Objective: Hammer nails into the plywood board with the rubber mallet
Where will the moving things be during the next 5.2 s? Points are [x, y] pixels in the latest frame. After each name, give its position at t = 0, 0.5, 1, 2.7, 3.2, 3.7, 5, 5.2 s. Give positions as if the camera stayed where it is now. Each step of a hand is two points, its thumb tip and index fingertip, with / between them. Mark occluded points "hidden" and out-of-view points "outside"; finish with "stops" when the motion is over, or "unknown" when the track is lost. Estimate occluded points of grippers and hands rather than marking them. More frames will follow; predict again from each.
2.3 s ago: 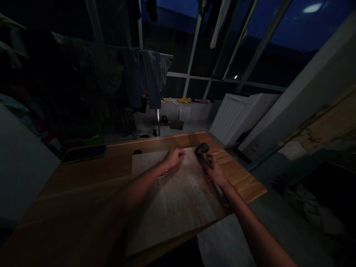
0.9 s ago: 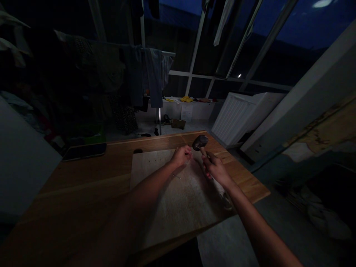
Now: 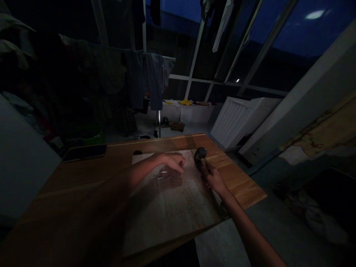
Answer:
rubber mallet: [208, 174] [209, 175] [209, 175] [205, 180] [205, 181] [205, 183] [198, 177] [198, 184]
steel nail: hidden hidden hidden hidden [175, 169] [179, 156] hidden hidden
right hand: [201, 165]/[200, 163] [202, 166]/[201, 164] [202, 166]/[201, 164] [197, 173]/[194, 170] unknown

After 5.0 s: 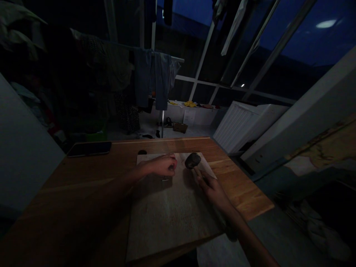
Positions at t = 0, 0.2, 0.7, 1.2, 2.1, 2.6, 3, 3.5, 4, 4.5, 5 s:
rubber mallet: [204, 182] [204, 189] [203, 189] [203, 188] [200, 184] [192, 175] [195, 178] [199, 189] [199, 189] [198, 188] [187, 175]
left hand: [172, 173]/[173, 172] [167, 180]/[166, 179] [172, 163]/[174, 164] [171, 162]/[174, 165] [176, 162]/[178, 159] [175, 162]/[177, 160] [175, 165]/[176, 162] [173, 183]/[175, 186] unknown
right hand: [196, 176]/[192, 171] [196, 182]/[192, 176] [196, 181]/[191, 176] [196, 181]/[192, 175] [193, 177]/[189, 174] [185, 169]/[182, 165] [188, 171]/[184, 167] [192, 181]/[188, 176] [192, 181]/[188, 176] [191, 179]/[187, 176] [180, 168]/[178, 164]

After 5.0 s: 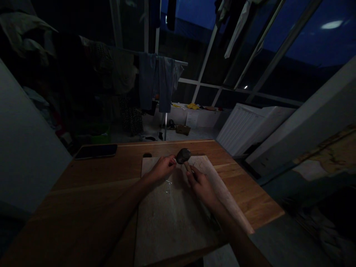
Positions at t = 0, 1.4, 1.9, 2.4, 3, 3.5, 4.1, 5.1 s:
rubber mallet: [194, 178] [201, 193] [201, 192] [187, 177] [194, 190] stops
steel nail: hidden hidden hidden hidden hidden hidden [165, 171] [166, 163]
left hand: [175, 165]/[178, 164] [169, 163]/[170, 162] [170, 166]/[172, 167] [170, 165]/[173, 160] [168, 167]/[170, 165] [167, 195]/[169, 196] [164, 176]/[168, 172] [166, 165]/[168, 165]
right hand: [186, 171]/[184, 167] [194, 185]/[190, 179] [194, 185]/[191, 179] [181, 172]/[177, 166] [188, 183]/[183, 176] [190, 186]/[184, 178] stops

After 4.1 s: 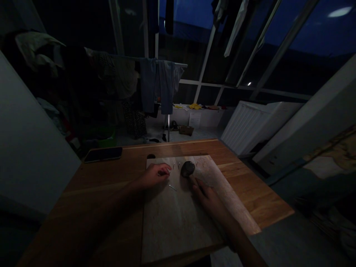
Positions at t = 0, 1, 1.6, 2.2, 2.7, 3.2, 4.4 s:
rubber mallet: [199, 191] [199, 190] [185, 181] [198, 191] [197, 190] [197, 190] [182, 176]
steel nail: [169, 171] [169, 164] [167, 163] [168, 164] stops
steel nail: [172, 188] [172, 188] [172, 186] [172, 184] [161, 165] stops
left hand: [168, 176]/[171, 172] [169, 166]/[171, 166] [169, 166]/[170, 163] [169, 185]/[172, 184] [159, 170]/[160, 171] [159, 167]/[160, 170] [163, 167]/[165, 165]
right hand: [193, 185]/[188, 178] [192, 185]/[188, 178] [177, 173]/[174, 169] [189, 184]/[184, 177] [190, 184]/[185, 179] [190, 184]/[186, 179] [173, 170]/[171, 167]

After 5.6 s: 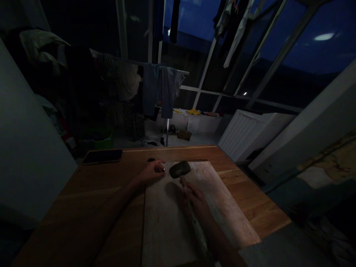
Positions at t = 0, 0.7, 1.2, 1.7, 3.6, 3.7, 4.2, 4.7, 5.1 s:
rubber mallet: [187, 197] [199, 204] stops
plywood board: [187, 210] [189, 211] [192, 208] [226, 193] [174, 206] stops
steel nail: [203, 170] [203, 170] [203, 170] [203, 170] [203, 170] [201, 167] [194, 154] hidden hidden
steel nail: [197, 169] [197, 169] [197, 169] [197, 169] [197, 169] [197, 169] [197, 169] [187, 158] hidden
steel nail: [174, 171] [174, 171] [174, 171] [174, 171] [174, 171] [174, 171] [174, 171] [174, 171] [161, 167]
steel nail: [170, 171] [170, 171] [170, 171] [170, 171] [170, 171] [170, 171] [170, 171] [157, 169] hidden
steel nail: [164, 171] [164, 171] [164, 171] [164, 171] [164, 171] [164, 171] [151, 168] hidden hidden
left hand: [165, 174]/[165, 165] [151, 180]/[153, 173] [147, 242]/[155, 195] [212, 213]/[204, 189] outside/[159, 216] [151, 233]/[157, 199] [154, 163]/[151, 163] [158, 169]/[157, 167] [163, 169]/[162, 166]
right hand: [183, 186]/[178, 186] [210, 210]/[206, 201] [232, 215]/[231, 203] [267, 204]/[266, 198] [200, 186]/[189, 179] [196, 172]/[190, 168] [193, 146]/[189, 151] [182, 149]/[181, 155] [179, 164]/[176, 166]

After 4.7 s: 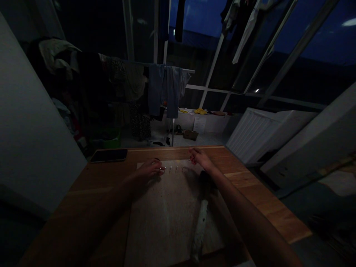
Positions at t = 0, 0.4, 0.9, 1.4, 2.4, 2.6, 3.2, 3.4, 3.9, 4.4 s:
rubber mallet: [204, 205] [204, 205] [204, 205] [204, 205] [204, 205] [204, 205] [204, 205] [204, 205] [224, 207] [242, 205]
plywood board: [177, 207] [177, 207] [177, 207] [177, 207] [176, 209] [168, 208] [131, 211] [142, 212] [194, 208] [196, 200]
left hand: [162, 169]/[161, 166] [167, 169]/[166, 166] [171, 167]/[174, 168] [168, 172]/[169, 171] [151, 212]/[155, 202] [145, 205]/[148, 204] [111, 188]/[112, 181] [123, 191]/[124, 181] [182, 193]/[184, 183] [201, 193]/[200, 194]
right hand: [186, 149]/[185, 155] [183, 164]/[180, 167] [179, 167]/[174, 168] [180, 180]/[171, 179] [223, 215]/[220, 205] [214, 212]/[213, 202] [182, 232]/[178, 212] [191, 221]/[186, 207] [222, 203]/[222, 200] [234, 195]/[232, 199]

